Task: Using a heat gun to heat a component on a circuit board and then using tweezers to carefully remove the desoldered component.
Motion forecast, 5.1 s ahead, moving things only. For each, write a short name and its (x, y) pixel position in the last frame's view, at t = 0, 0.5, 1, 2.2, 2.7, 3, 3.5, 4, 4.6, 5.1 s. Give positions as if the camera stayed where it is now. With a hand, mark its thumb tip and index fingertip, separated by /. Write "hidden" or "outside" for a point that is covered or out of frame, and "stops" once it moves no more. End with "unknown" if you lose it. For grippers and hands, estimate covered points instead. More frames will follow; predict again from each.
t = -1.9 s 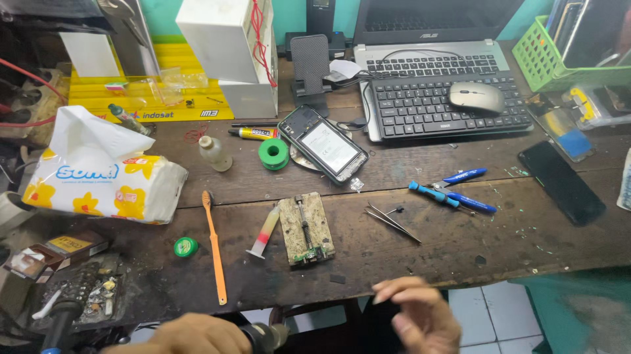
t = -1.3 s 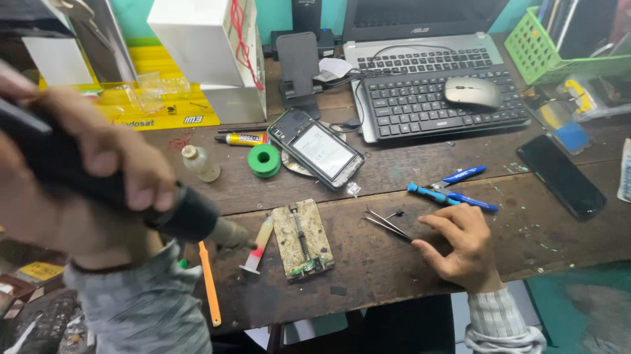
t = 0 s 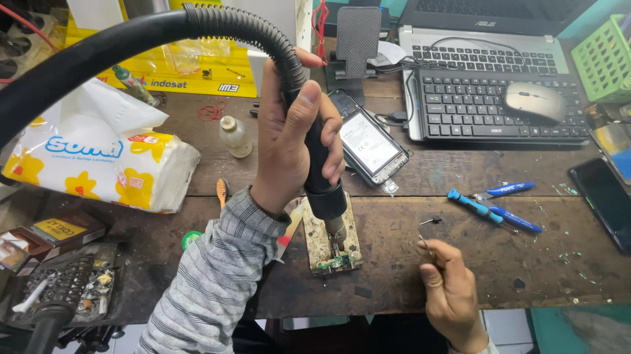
black heat gun with hose: (317, 160) (316, 170) (320, 172) (315, 166) (317, 170) (315, 168) (320, 167) (323, 181) (322, 176) (328, 182)
curved metal tweezers: (430, 256) (396, 262) (388, 276) (377, 282) (376, 281) (375, 281) (374, 283) (373, 282) (371, 282) (369, 285)
left hand: (314, 85)/(318, 70) (317, 99)/(323, 84) (324, 104)/(328, 94) (314, 100)/(315, 99) (323, 104)/(323, 106) (320, 103)/(321, 104) (322, 104)/(320, 106) (331, 121)/(332, 121) (329, 114)/(329, 116) (340, 121)/(335, 126)
right hand: (427, 266)/(422, 249) (396, 269)/(389, 254) (391, 281)/(390, 272) (381, 286)/(384, 279) (382, 286)/(383, 278) (381, 287)/(380, 276) (380, 289)/(379, 278) (379, 289)/(379, 277) (377, 289)/(376, 277) (375, 290)/(376, 283)

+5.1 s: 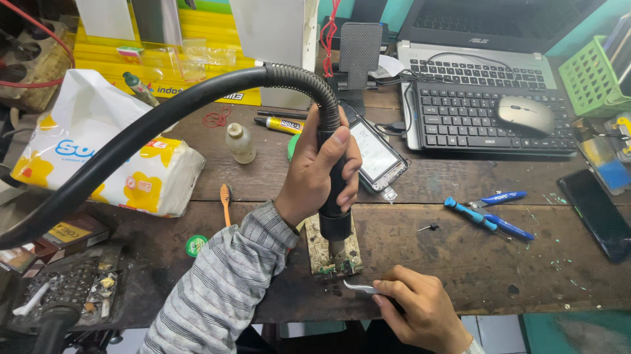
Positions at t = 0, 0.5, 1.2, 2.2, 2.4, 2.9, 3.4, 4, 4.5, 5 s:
left hand: (347, 130)/(342, 134) (345, 130)/(340, 133) (336, 123)/(335, 127) (339, 126)/(336, 131) (340, 126)/(337, 131) (339, 126)/(335, 131) (341, 127)/(337, 131) (343, 128)/(339, 133) (345, 130)/(340, 133) (348, 132)/(341, 135)

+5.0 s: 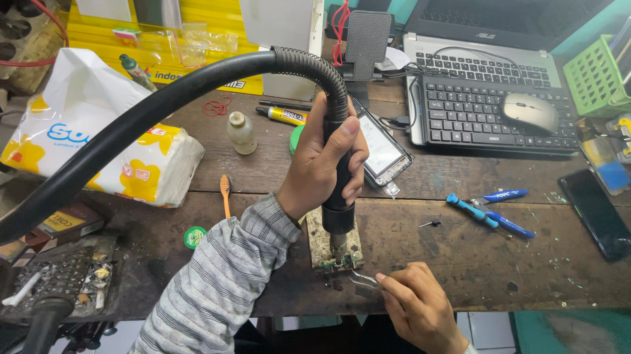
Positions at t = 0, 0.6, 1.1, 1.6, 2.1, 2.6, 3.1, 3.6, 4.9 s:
curved metal tweezers: (376, 283) (383, 283) (398, 280) stops
right hand: (385, 288)/(379, 272) (390, 287)/(388, 276) (402, 288)/(404, 275) stops

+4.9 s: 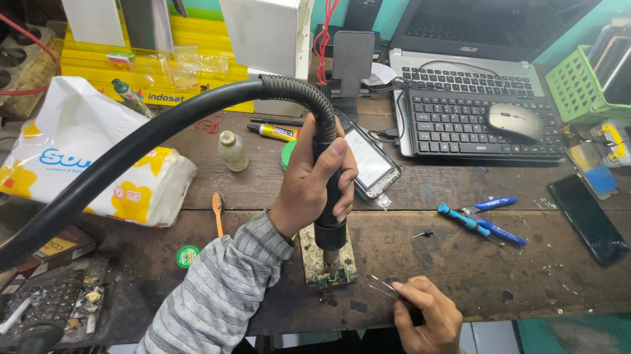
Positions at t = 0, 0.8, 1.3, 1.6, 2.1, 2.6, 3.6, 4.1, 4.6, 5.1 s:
curved metal tweezers: (390, 290) (362, 294) stops
right hand: (397, 298)/(397, 284) (372, 303)/(364, 291) (367, 299)/(358, 290) (368, 301)/(359, 290) (367, 300)/(358, 291) (368, 306)/(361, 295) (365, 301)/(361, 294) stops

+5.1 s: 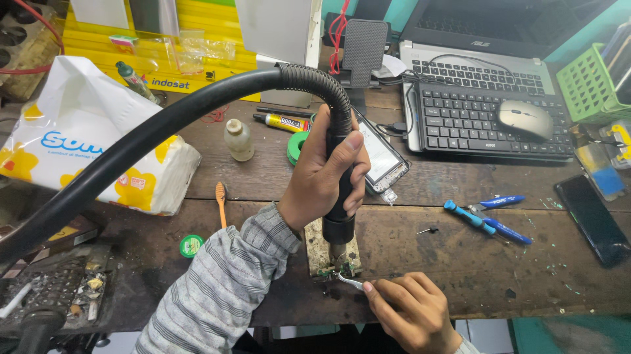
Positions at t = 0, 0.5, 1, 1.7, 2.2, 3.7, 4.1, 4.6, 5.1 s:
black heat gun with hose: (342, 188) (344, 190) (343, 189) (343, 189) (342, 188) (346, 202) stops
left hand: (360, 136)/(352, 139) (361, 135)/(354, 140) (360, 134)/(353, 137) (360, 135)/(353, 139) (359, 134)/(352, 138) (368, 157)/(363, 151) stops

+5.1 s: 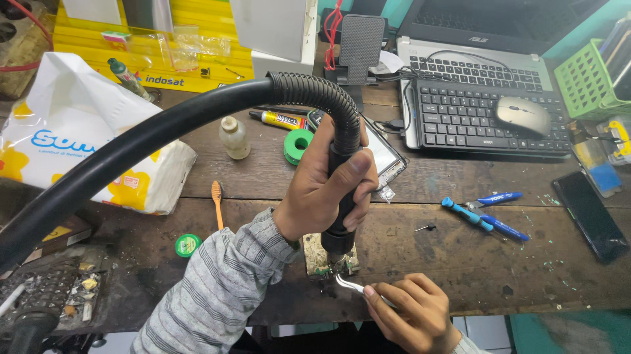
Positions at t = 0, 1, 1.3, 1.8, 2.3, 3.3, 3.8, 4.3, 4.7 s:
curved metal tweezers: (362, 289) (403, 276) stops
right hand: (369, 295)/(371, 291) (402, 281)/(409, 278) stops

